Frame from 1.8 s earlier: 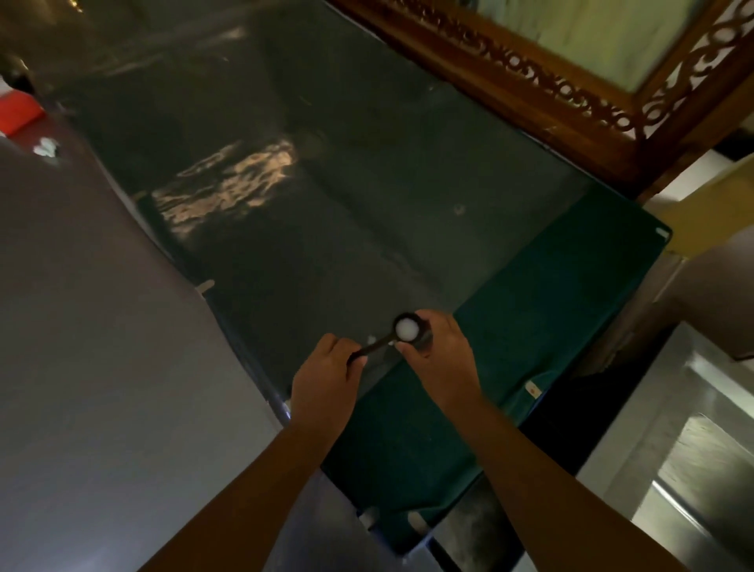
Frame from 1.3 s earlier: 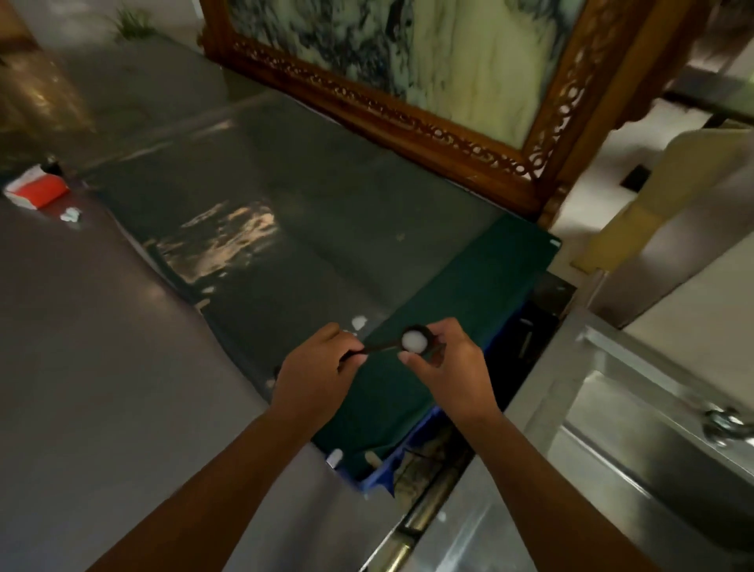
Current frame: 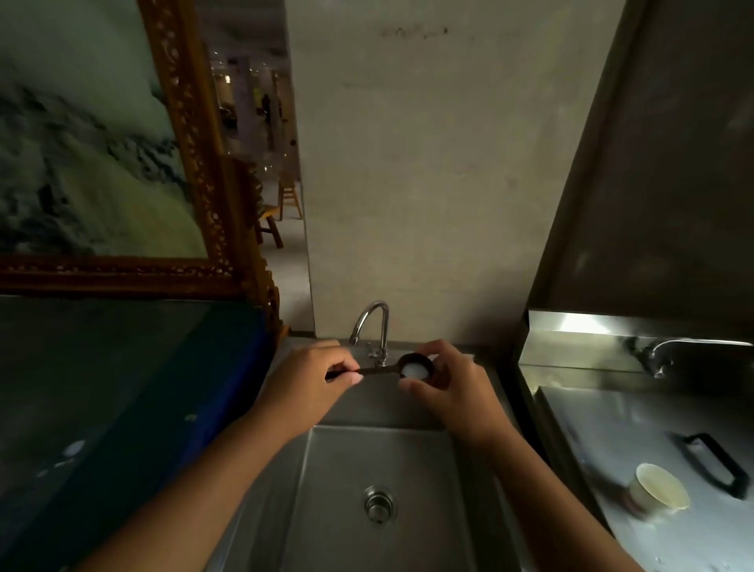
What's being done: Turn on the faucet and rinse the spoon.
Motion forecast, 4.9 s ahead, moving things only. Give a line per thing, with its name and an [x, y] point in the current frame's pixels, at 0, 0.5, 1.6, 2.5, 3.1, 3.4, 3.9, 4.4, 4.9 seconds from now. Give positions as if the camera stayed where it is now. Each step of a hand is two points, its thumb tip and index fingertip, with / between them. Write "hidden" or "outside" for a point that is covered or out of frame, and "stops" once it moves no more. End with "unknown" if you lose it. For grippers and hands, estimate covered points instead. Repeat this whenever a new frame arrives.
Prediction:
black long-handled measuring spoon: [365, 372] [364, 372] [333, 353] [337, 380] [331, 377] [331, 377] [331, 376] [333, 368] [330, 364]
chrome faucet lever: [371, 348] [371, 348] [371, 348] [377, 345] [371, 341] [370, 340] [369, 340] [366, 329] [366, 329]
left hand: [360, 375]/[358, 372] [359, 375]/[357, 370] [345, 355]/[347, 351] [347, 380]/[349, 376] [341, 377]/[343, 374] [342, 376]/[344, 372] [342, 374]/[344, 373] [344, 368]/[344, 366] [343, 357]/[341, 360]
right hand: [400, 383]/[412, 359] [400, 383]/[413, 358] [348, 360]/[358, 344] [370, 344]/[376, 342] [373, 345]/[374, 345] [374, 342]/[375, 342] [370, 344]/[372, 344] [368, 352]/[349, 364] [348, 360]/[345, 364]

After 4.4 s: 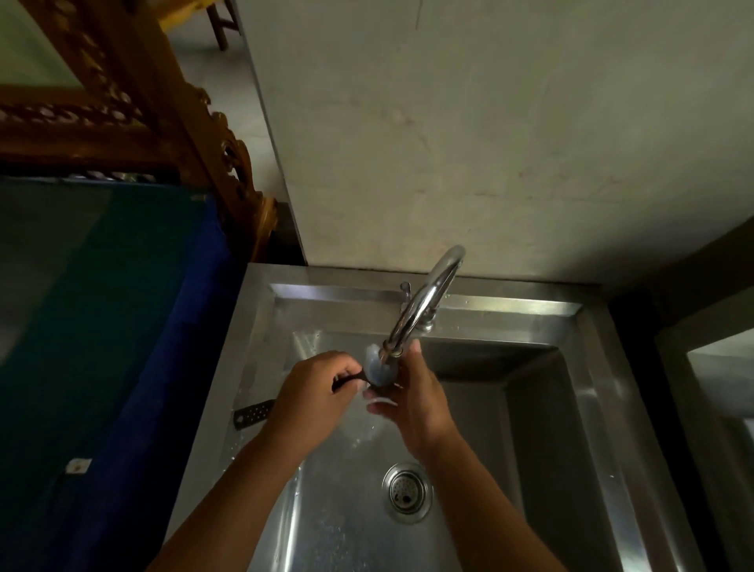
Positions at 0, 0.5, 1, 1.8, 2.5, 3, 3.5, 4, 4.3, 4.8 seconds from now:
black long-handled measuring spoon: [339, 383] [333, 381] [342, 357] [350, 390] [375, 402] [380, 376] [404, 414] [385, 387] [383, 400] [375, 352]
left hand: [362, 380]/[362, 378] [359, 369]/[356, 376] [368, 352]/[374, 361] [370, 381]/[362, 405] [378, 360]/[397, 367] [373, 331]/[394, 334] [395, 356]/[408, 366] [376, 346]/[390, 351] [375, 359]/[388, 367] [371, 351]/[383, 366]
right hand: [410, 344]/[371, 361] [370, 363]/[365, 380] [391, 340]/[389, 340] [384, 364]/[389, 379] [381, 364]/[352, 369] [380, 346]/[364, 366] [400, 383]/[384, 413] [389, 408]/[384, 443] [385, 453]/[377, 478] [369, 379]/[380, 384]

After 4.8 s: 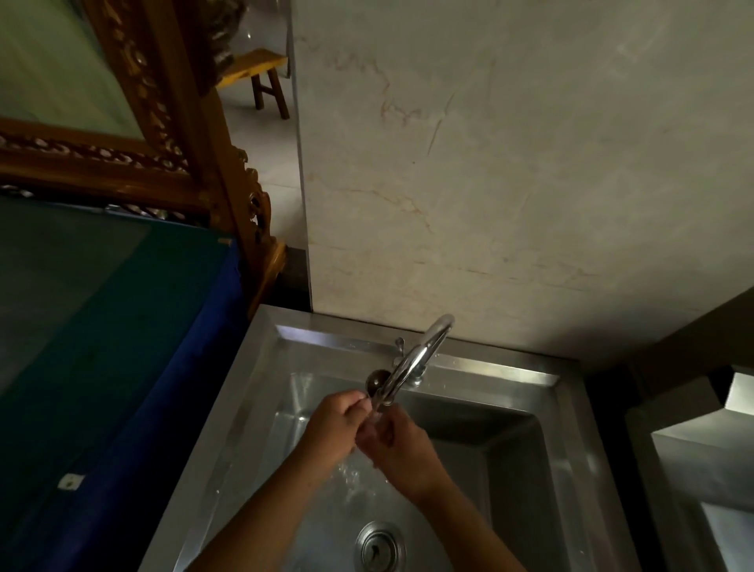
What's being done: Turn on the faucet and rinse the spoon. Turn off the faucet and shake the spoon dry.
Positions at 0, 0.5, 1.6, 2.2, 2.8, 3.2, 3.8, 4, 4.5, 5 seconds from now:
black long-handled measuring spoon: [368, 401] [335, 410] [349, 511] outside hidden hidden hidden hidden hidden hidden
chrome faucet lever: [401, 348] [399, 349] [401, 381] stops
left hand: [364, 400]/[373, 415] [349, 406]/[341, 425] [384, 510]/[363, 522] outside unknown
right hand: [360, 426]/[369, 431] [373, 355]/[398, 328] [414, 506]/[396, 520] outside unknown

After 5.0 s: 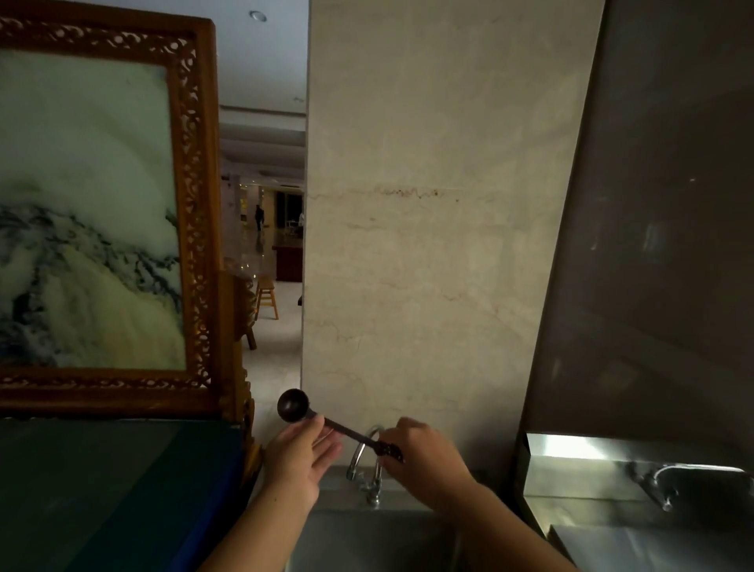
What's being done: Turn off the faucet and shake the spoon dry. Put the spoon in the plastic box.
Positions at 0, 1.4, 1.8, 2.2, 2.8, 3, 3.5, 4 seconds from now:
right hand: [380, 450]/[378, 445] outside unknown

